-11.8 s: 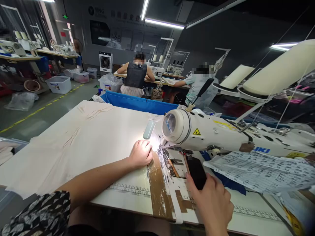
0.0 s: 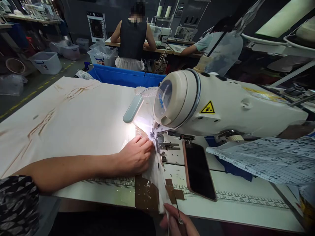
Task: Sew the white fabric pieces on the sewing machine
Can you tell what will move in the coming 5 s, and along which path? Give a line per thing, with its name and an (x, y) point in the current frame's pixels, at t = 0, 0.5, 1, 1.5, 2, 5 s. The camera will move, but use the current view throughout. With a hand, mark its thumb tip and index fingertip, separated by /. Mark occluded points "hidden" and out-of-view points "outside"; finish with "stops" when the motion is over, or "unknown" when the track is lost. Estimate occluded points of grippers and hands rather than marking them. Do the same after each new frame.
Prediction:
wooden-handled awl: hidden hidden (175, 204) (165, 168) (163, 163) hidden
white fabric piece: (157, 174) (164, 190) (158, 184) (153, 164) (152, 163) (157, 175)
left hand: (149, 159)/(146, 157) (148, 146)/(147, 147) (149, 139)/(146, 143) (153, 140)/(147, 144) (152, 140)/(149, 142) (142, 152)/(153, 146)

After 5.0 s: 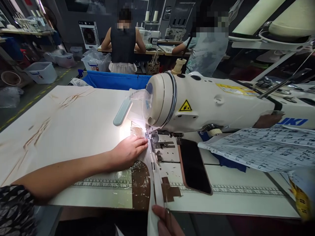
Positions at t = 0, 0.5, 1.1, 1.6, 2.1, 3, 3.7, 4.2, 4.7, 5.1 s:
wooden-handled awl: hidden hidden (167, 189) (163, 178) (160, 172) (161, 172) (161, 176) (157, 163) (156, 159) (156, 159)
white fabric piece: (154, 174) (153, 187) (150, 182) (147, 179) (145, 176) (144, 174) (144, 168) (143, 160) stops
left hand: (138, 153)/(148, 146) (144, 147)/(145, 147) (142, 144)/(145, 144) (141, 144)/(145, 144) (142, 150)/(145, 151) (142, 147)/(144, 147) (140, 139)/(142, 142) (145, 138)/(141, 143) unknown

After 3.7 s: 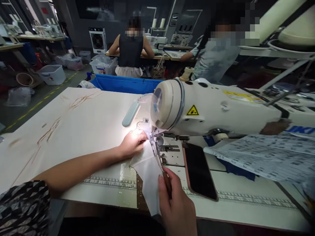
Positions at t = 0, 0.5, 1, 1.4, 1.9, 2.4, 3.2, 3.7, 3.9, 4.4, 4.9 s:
wooden-handled awl: (166, 179) (162, 166) (161, 162) (161, 162) (161, 163) (161, 162) (167, 186) (171, 204) (170, 198) (168, 188) (164, 182)
white fabric piece: (149, 170) (148, 162) (149, 161) (149, 161) (148, 162) (148, 162) (150, 182) (153, 183) (154, 182) (155, 181) (155, 174)
right hand: (161, 179)/(160, 169) (167, 165)/(161, 158) stops

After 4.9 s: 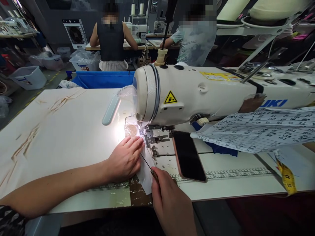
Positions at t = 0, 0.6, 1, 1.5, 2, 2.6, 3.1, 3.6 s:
wooden-handled awl: (154, 174) (150, 165) (150, 167) (173, 177) (174, 179) (171, 179) (147, 170) (144, 166)
white fabric piece: (146, 168) (143, 157) (141, 153) (142, 148) (134, 134) (132, 130) (131, 130) (130, 129)
left hand: (141, 158)/(144, 145) (138, 150)/(142, 141) (138, 148)/(140, 145) (141, 156)/(145, 147) (140, 157)/(145, 147) (141, 153)/(143, 145) (140, 149)/(137, 150) (139, 148)/(138, 146)
right hand: (158, 178)/(152, 169) (155, 167)/(148, 161) (152, 165)/(146, 161) (166, 173)/(163, 166) (166, 174)/(164, 167) (164, 175)/(163, 165) (142, 162)/(139, 156) (142, 158)/(140, 153)

